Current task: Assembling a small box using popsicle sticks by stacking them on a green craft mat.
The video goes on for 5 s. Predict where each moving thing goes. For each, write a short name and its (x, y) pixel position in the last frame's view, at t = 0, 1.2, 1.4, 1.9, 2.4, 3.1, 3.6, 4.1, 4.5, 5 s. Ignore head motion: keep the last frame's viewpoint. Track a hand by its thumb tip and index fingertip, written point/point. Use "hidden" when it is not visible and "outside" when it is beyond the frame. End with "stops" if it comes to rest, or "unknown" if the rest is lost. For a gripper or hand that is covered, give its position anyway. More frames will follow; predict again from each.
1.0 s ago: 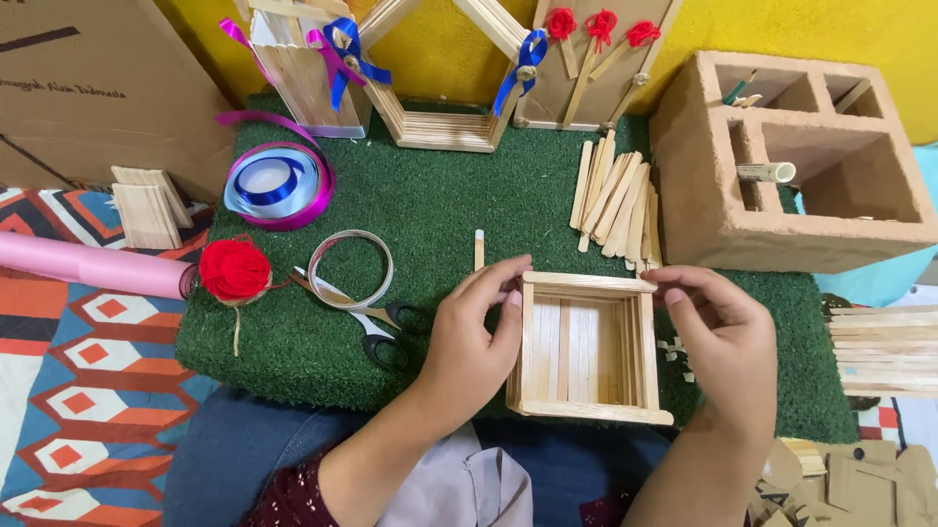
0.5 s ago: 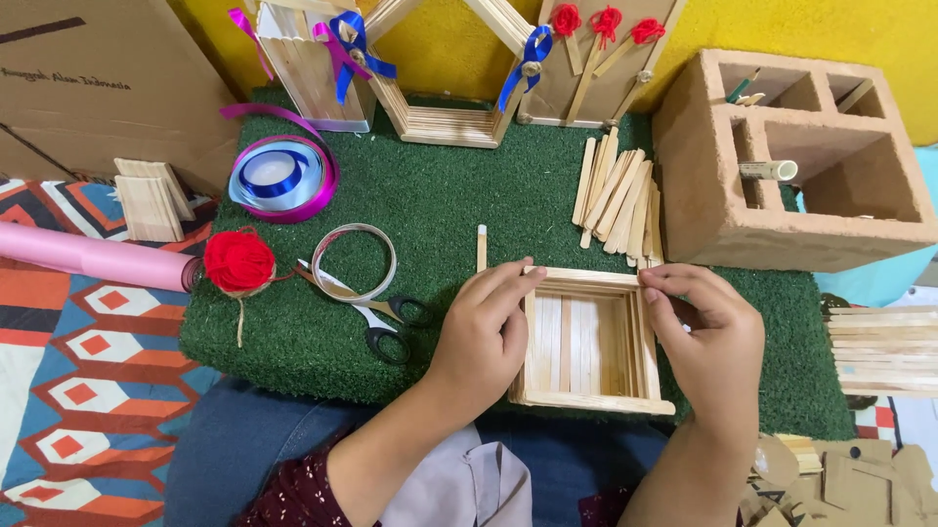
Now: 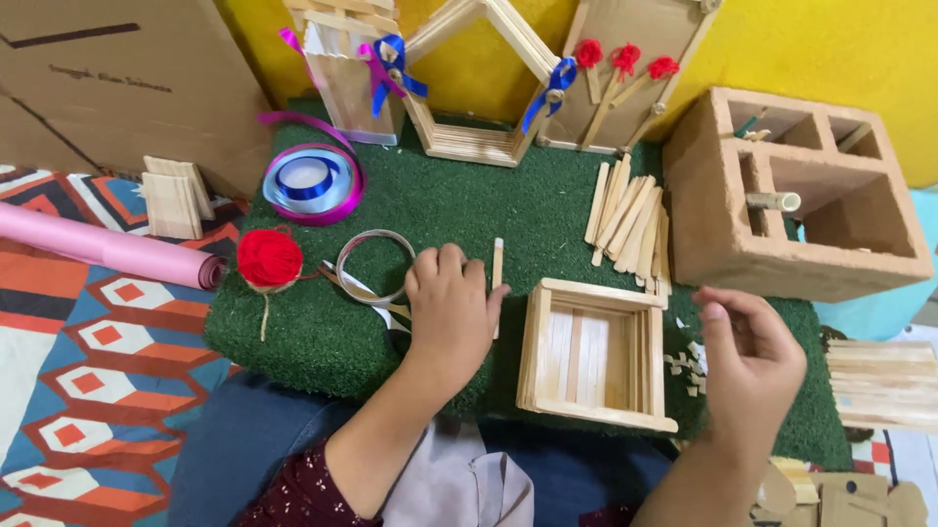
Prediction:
popsicle stick with white tape on its tip: (497, 284) (545, 438) (540, 437) (538, 429) (539, 429) (547, 425) (559, 432) (556, 433) (564, 437) (536, 387)
left hand: (500, 287)/(479, 273) (529, 460)/(551, 425) (531, 460)/(556, 421) (534, 454)/(554, 427) (534, 455)/(549, 434) (538, 452)/(548, 432) (539, 463)/(563, 441) (550, 458)/(557, 445) (550, 456)/(564, 446) (541, 419)/(539, 394)
right hand: (710, 311)/(710, 295) (576, 439)/(568, 412) (574, 434)/(582, 408) (557, 426)/(571, 410) (558, 435)/(571, 415) (556, 428)/(571, 409) (556, 438)/(576, 427) (589, 441)/(598, 423) (574, 441)/(586, 429) (739, 395)/(743, 387)

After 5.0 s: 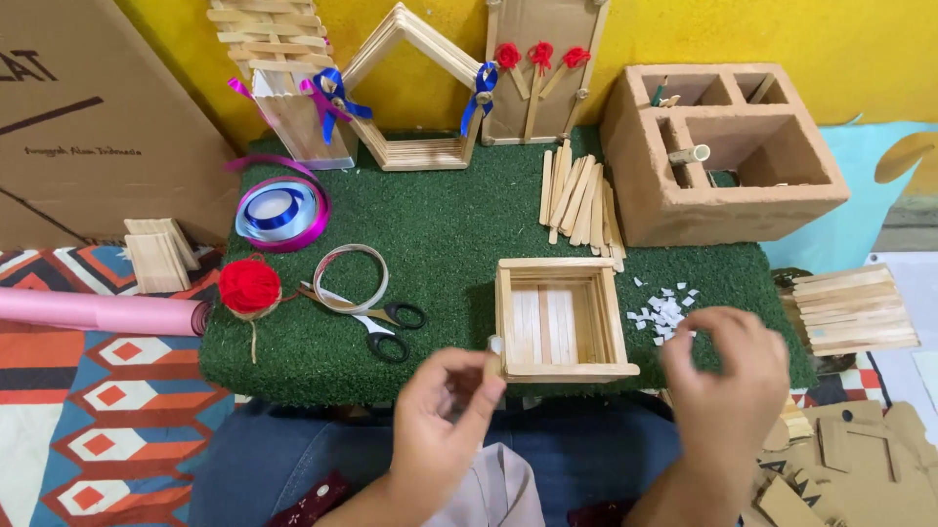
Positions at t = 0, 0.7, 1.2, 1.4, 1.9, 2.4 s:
popsicle stick with white tape on its tip: (494, 360) (523, 400) (530, 397) (500, 397) (449, 359) (444, 352)
left hand: (503, 390)/(498, 367) (526, 422)/(529, 395) (536, 420)/(532, 392) (508, 399)/(492, 364) (440, 349)/(417, 323) (434, 346)/(408, 314)
right hand: (684, 339)/(685, 331) (525, 401)/(544, 381) (623, 362)/(615, 348) (709, 319)/(710, 308) (691, 319)/(683, 304) (696, 346)/(684, 327)

